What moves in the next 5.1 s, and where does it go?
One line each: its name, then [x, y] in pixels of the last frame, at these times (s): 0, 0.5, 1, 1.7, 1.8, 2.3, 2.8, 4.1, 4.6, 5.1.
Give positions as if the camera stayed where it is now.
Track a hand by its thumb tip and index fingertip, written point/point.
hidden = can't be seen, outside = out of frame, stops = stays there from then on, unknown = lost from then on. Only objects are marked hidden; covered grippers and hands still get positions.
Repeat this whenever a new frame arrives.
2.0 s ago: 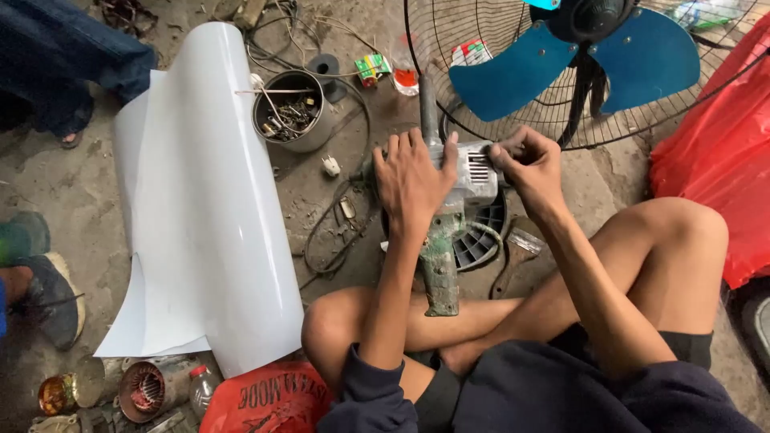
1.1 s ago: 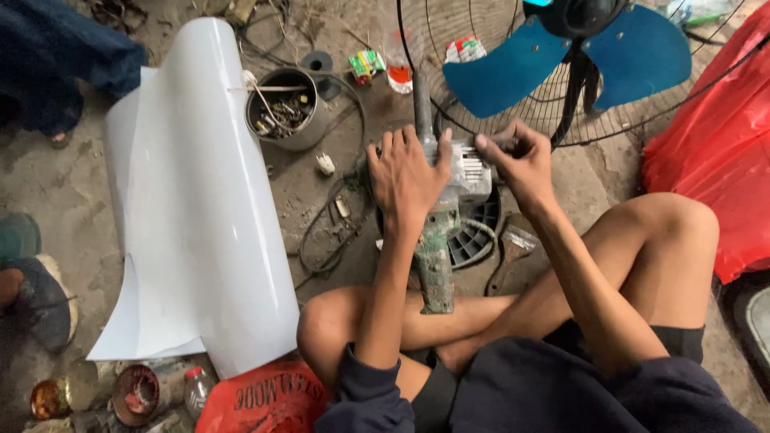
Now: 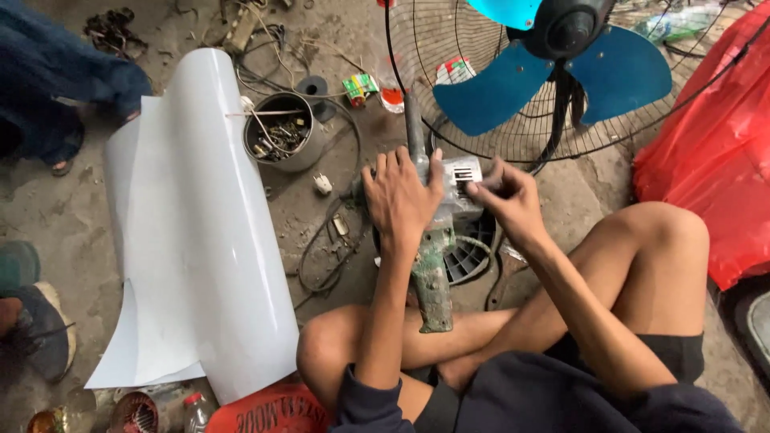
small dark piece of sandpaper: [484, 188] [482, 168] [501, 169] [497, 170] [497, 170] [494, 190] [488, 193] [492, 187] [475, 165] [487, 179]
left hand: [438, 152]/[407, 162] [435, 155]/[407, 166] [436, 150]/[408, 161] [432, 149]/[407, 160] [432, 152]/[405, 161] [431, 151]/[406, 160] [437, 150]/[408, 160] [433, 151]/[406, 158] [428, 165]/[404, 171] [426, 152]/[402, 165]
right hand: [459, 187]/[477, 192] [459, 163]/[479, 179] [497, 167]/[494, 163] [496, 169]/[498, 160] [493, 168]/[495, 159] [485, 196]/[493, 182] [473, 195]/[497, 200] [471, 184]/[491, 196] [463, 165]/[481, 175] [464, 179]/[484, 191]

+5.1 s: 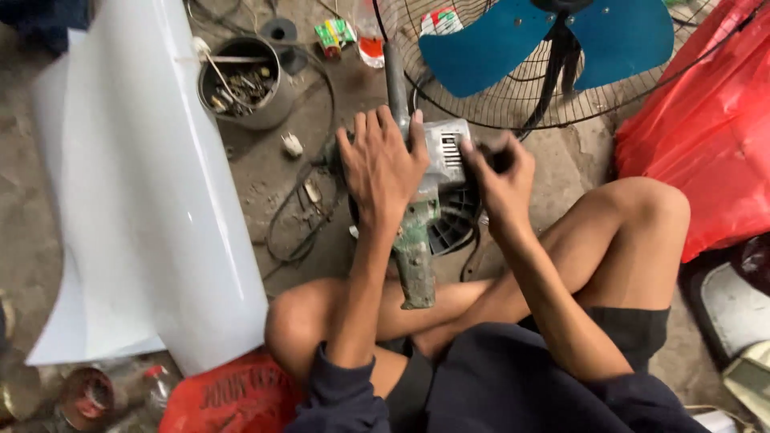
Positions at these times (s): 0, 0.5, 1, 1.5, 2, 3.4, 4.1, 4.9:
small dark piece of sandpaper: [481, 147] [478, 127] [475, 147] [475, 137] [479, 138] [474, 155] [471, 140] [483, 164]
right hand: [457, 145]/[477, 159] [452, 118]/[470, 134] [456, 142]/[477, 159] [452, 132]/[470, 146] [456, 130]/[471, 146] [450, 147]/[474, 166] [446, 138]/[466, 148] [478, 167]/[485, 159]

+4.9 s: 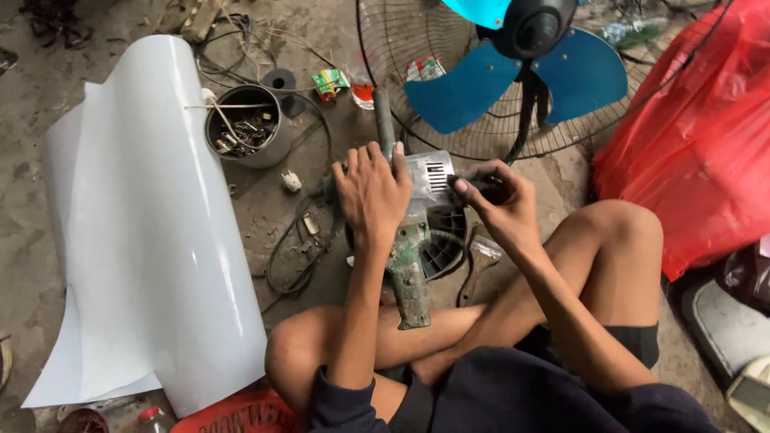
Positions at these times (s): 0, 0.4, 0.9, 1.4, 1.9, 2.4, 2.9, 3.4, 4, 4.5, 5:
small dark piece of sandpaper: [462, 182] [445, 163] [450, 171] [449, 179] [451, 167] [473, 177] [465, 185] [459, 195] [466, 195] [462, 171] [462, 180]
right hand: [458, 185]/[464, 177] [434, 165]/[442, 164] [440, 176]/[451, 171] [436, 186]/[449, 184] [439, 163]/[450, 168] [460, 177]/[465, 175] [454, 189]/[466, 182] [444, 199]/[459, 203] [449, 195]/[465, 202] [446, 167]/[459, 178] [443, 180]/[459, 190]

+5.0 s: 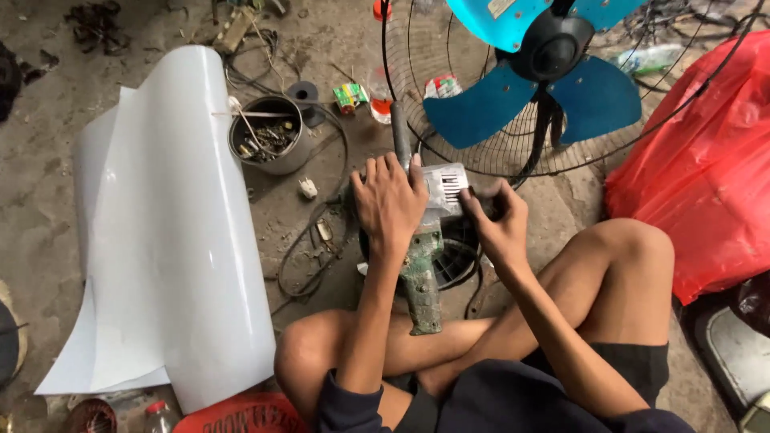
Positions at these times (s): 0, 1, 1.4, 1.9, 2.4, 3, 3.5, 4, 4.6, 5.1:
small dark piece of sandpaper: [478, 194] [477, 215] [474, 214] [467, 172] [475, 197] [476, 187] [476, 212] [471, 192] [476, 208] [474, 187]
left hand: [416, 156]/[398, 167] [417, 163]/[397, 172] [417, 160]/[398, 173] [418, 161]/[389, 167] [422, 157]/[395, 167] [433, 165]/[407, 172] [426, 164]/[407, 175] [421, 169]/[401, 181] [422, 167]/[402, 179] [418, 161]/[395, 170]
right hand: [459, 193]/[474, 203] [457, 209]/[475, 221] [459, 213]/[476, 226] [448, 170]/[464, 178] [457, 195]/[474, 203] [459, 185]/[476, 192] [460, 215]/[478, 225] [456, 189]/[471, 197] [458, 202]/[474, 207] [454, 185]/[473, 195]

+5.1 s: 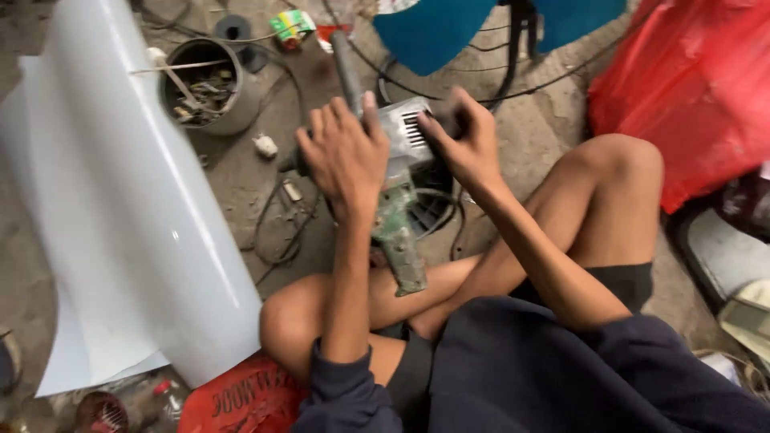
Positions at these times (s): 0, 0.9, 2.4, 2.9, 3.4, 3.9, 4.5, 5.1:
green and silver electric drill: [387, 168] [386, 167] [381, 163] [380, 163] [364, 165] [367, 157] stops
small dark piece of sandpaper: [440, 118] [430, 105] [431, 118] [427, 127] [468, 117] [453, 121] [446, 126] [446, 127]
left hand: [371, 97]/[348, 111] [366, 97]/[347, 118] [355, 99]/[338, 114] [354, 103]/[336, 121] [344, 96]/[329, 110] [352, 96]/[334, 109] stops
right hand: [418, 119]/[441, 128] [412, 104]/[435, 116] [412, 119]/[437, 126] [410, 132]/[431, 135] [466, 112]/[475, 115] [450, 126]/[453, 116] [441, 131]/[445, 122] [443, 131]/[449, 123]

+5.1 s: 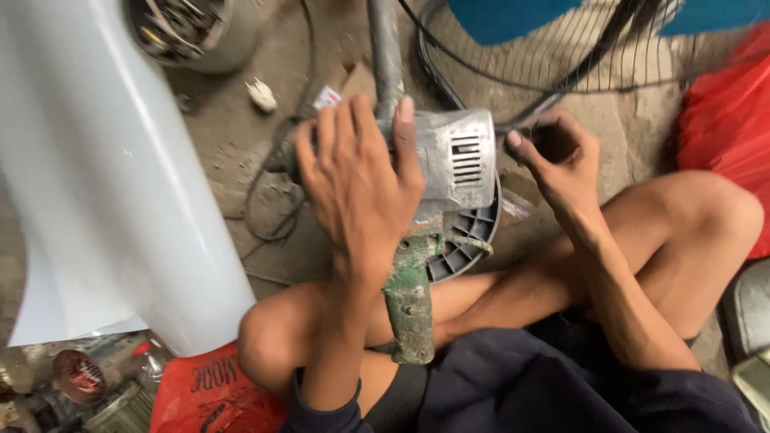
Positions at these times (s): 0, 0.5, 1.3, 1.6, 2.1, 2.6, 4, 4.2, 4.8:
green and silver electric drill: [411, 202] [469, 189] [402, 221] [406, 253] [410, 244] [419, 235] [423, 248] [418, 245] [422, 254]
small dark piece of sandpaper: [516, 135] [623, 131] [549, 116] [533, 160] [496, 225] [478, 152] [526, 175] [519, 211] [532, 219]
left hand: [405, 105]/[376, 111] [491, 65]/[441, 77] [398, 73]/[364, 96] [419, 149]/[367, 122] [401, 140]/[374, 148] [402, 132]/[383, 132] [402, 150]/[384, 157] [393, 144]/[375, 147] [412, 145]/[370, 130]
right hand: [510, 140]/[520, 130] [606, 131]/[628, 115] [529, 126]/[533, 102] [519, 165]/[529, 152] [470, 229]/[491, 226] [451, 150]/[481, 171] [495, 169]/[527, 193] [492, 207]/[524, 229] [506, 207]/[532, 218]

